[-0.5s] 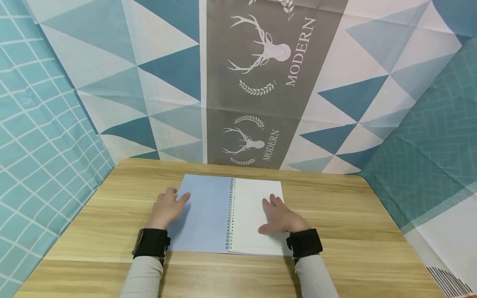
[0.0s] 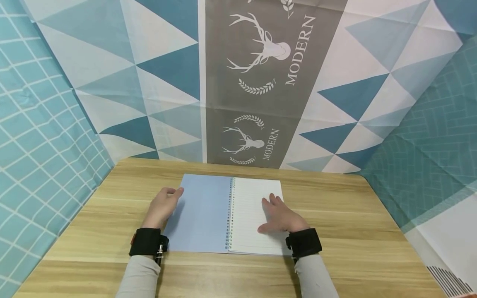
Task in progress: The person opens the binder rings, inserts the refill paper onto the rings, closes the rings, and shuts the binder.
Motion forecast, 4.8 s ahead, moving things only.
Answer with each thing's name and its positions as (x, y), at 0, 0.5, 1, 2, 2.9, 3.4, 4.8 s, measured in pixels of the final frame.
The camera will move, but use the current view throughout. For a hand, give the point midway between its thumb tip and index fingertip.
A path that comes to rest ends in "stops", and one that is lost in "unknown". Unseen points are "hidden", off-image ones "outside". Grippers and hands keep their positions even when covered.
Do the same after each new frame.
left hand: (172, 192) (171, 192) (174, 196) (183, 211) (188, 239) (176, 234) (167, 203)

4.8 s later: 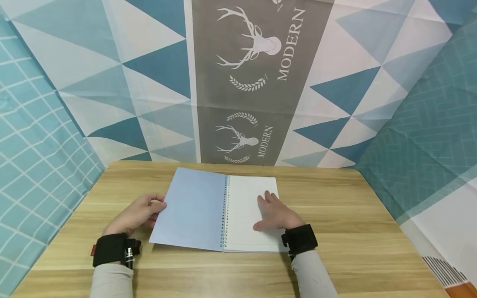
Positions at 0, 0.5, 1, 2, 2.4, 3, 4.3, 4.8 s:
light blue spiral notebook: (223, 212) (223, 211) (225, 210) (247, 208) (251, 208) (256, 209) (255, 212) (254, 213)
left hand: (161, 205) (164, 191) (183, 177) (225, 199) (225, 199) (226, 200) (235, 229) (233, 229)
right hand: (253, 213) (251, 209) (242, 185) (254, 174) (259, 183) (273, 203) (267, 222) (259, 219)

